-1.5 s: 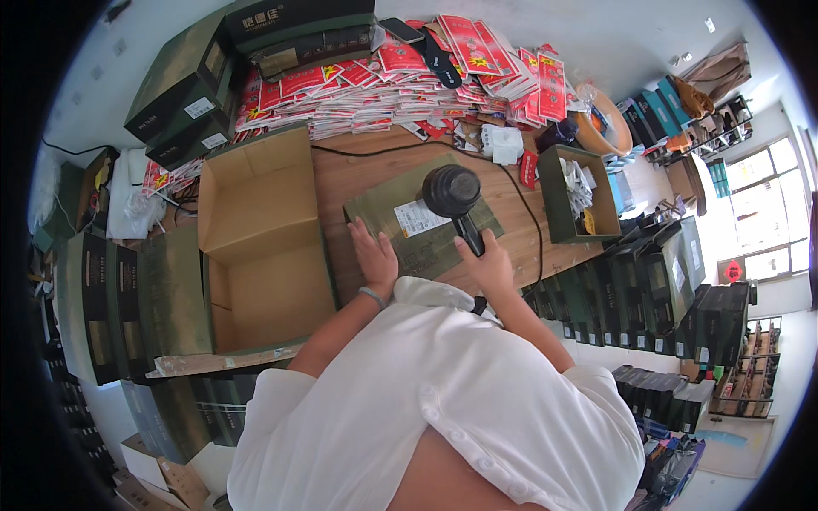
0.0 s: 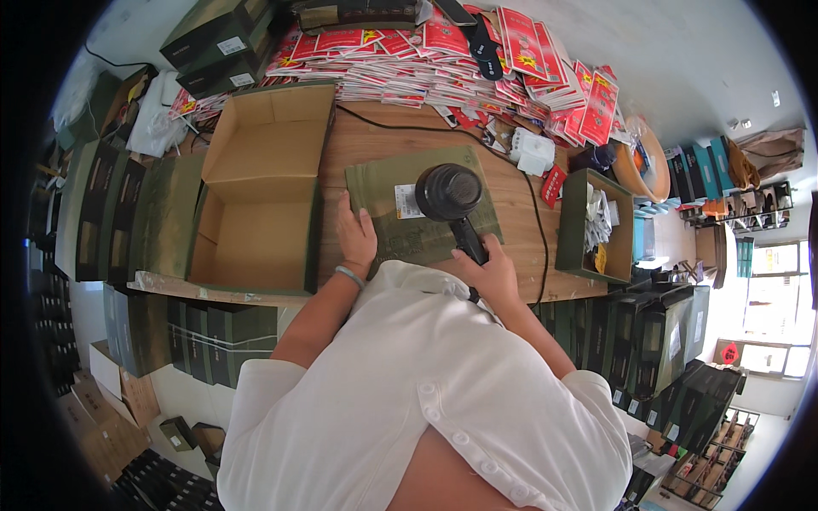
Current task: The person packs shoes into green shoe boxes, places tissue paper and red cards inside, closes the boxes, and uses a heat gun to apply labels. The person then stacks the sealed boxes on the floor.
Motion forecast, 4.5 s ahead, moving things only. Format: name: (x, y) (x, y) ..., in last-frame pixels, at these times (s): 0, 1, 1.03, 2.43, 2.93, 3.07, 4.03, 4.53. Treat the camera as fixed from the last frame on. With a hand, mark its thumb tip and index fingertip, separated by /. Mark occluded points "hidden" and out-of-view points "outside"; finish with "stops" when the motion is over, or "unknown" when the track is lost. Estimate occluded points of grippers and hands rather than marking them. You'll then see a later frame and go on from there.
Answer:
black hair dryer: (451, 199) (451, 181) (451, 182) (489, 207) (487, 181) (478, 178) (492, 203) (486, 185)
right hand: (457, 252)/(476, 250) (455, 235)/(471, 230) (456, 236)/(473, 231) (494, 262)/(511, 255) (486, 234)/(502, 231) (480, 232)/(496, 229) (499, 257)/(514, 253) (494, 238)/(510, 233)

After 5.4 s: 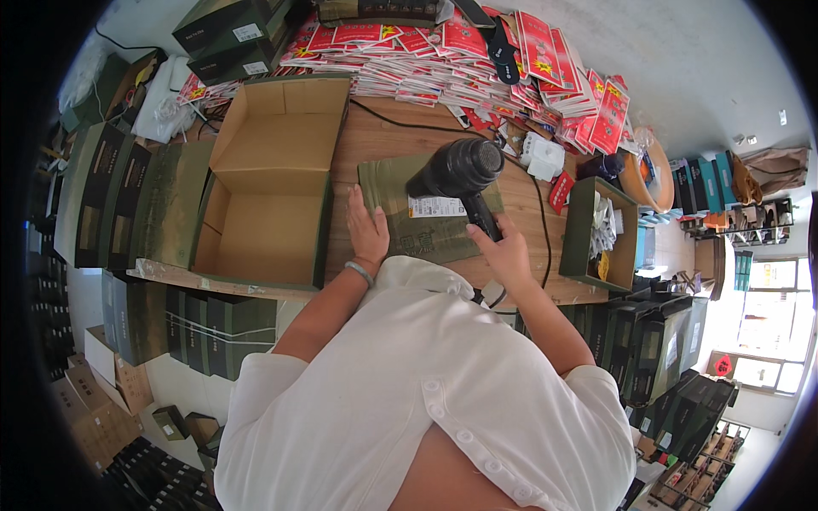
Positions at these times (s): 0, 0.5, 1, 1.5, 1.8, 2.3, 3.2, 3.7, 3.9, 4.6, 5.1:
black hair dryer: (460, 175) (486, 194) (470, 186) (497, 198) (476, 188) (479, 186) (554, 188) (536, 205) stops
left hand: (380, 210)/(357, 188) (379, 209)/(356, 188) (378, 209)/(355, 187) (379, 209)/(357, 188) (380, 209)/(357, 187) (384, 209)/(362, 186) (380, 212)/(359, 188) (384, 235)/(372, 214) (373, 224)/(362, 204) (377, 226)/(368, 204) (381, 226)/(371, 204)
right hand: (471, 230)/(487, 223) (488, 249)/(504, 244) (477, 242)/(493, 237) (496, 252)/(515, 245) (483, 244)/(498, 241) (481, 241)/(495, 240) (548, 223)/(543, 237) (536, 229)/(540, 235) (494, 203)/(503, 188) (463, 193)/(457, 170) (459, 190)/(464, 181)

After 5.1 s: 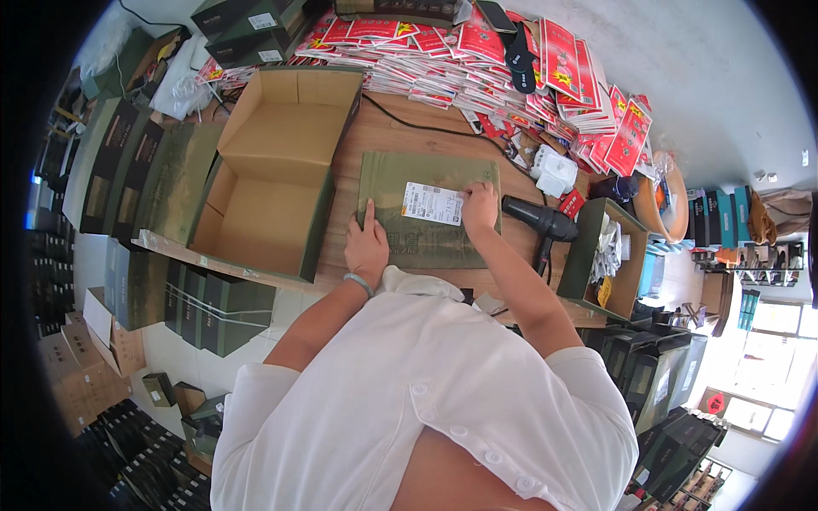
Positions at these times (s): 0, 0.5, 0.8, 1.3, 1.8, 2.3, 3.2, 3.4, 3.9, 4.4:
closed green shoe box: (428, 210) (428, 210) (428, 210) (428, 210) (428, 210) (428, 210) (400, 263) (400, 279) (389, 302) (380, 310)
white shipping label: (433, 203) (429, 202) (426, 202) (424, 232) (618, 259) (611, 249) hidden hidden hidden hidden
right hand: (463, 197)/(469, 188) (451, 208)/(460, 199) (453, 202)/(457, 190) (446, 241)/(452, 236) (608, 259)/(628, 275) (607, 252)/(631, 256) (476, 277)/(473, 264) (474, 309)/(469, 300) (476, 299)/(464, 294) (477, 249)/(443, 267)

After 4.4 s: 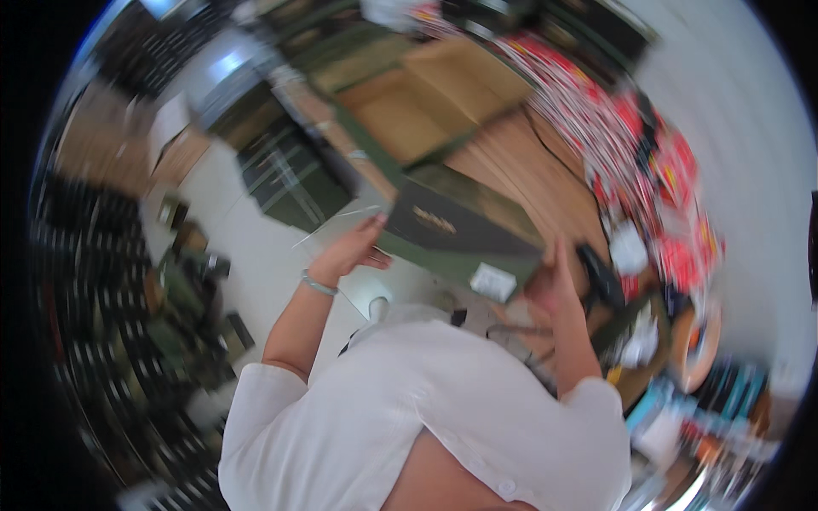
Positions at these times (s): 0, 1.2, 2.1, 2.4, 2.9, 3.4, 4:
closed green shoe box: (460, 234) (259, 380) (189, 411) (185, 419) (188, 413) (197, 404) (209, 395)
left hand: (382, 217)/(385, 220) (234, 400)/(265, 385) (197, 432)/(212, 428) (191, 432)/(207, 436) (205, 436)/(214, 436) (229, 426)/(231, 427) (229, 428)/(230, 428)
right hand: (559, 241)/(519, 249) (248, 347)/(267, 344) (169, 380)/(197, 375) (175, 405)/(193, 406) (178, 407)/(191, 406) (190, 399)/(200, 398) (218, 387)/(219, 385)

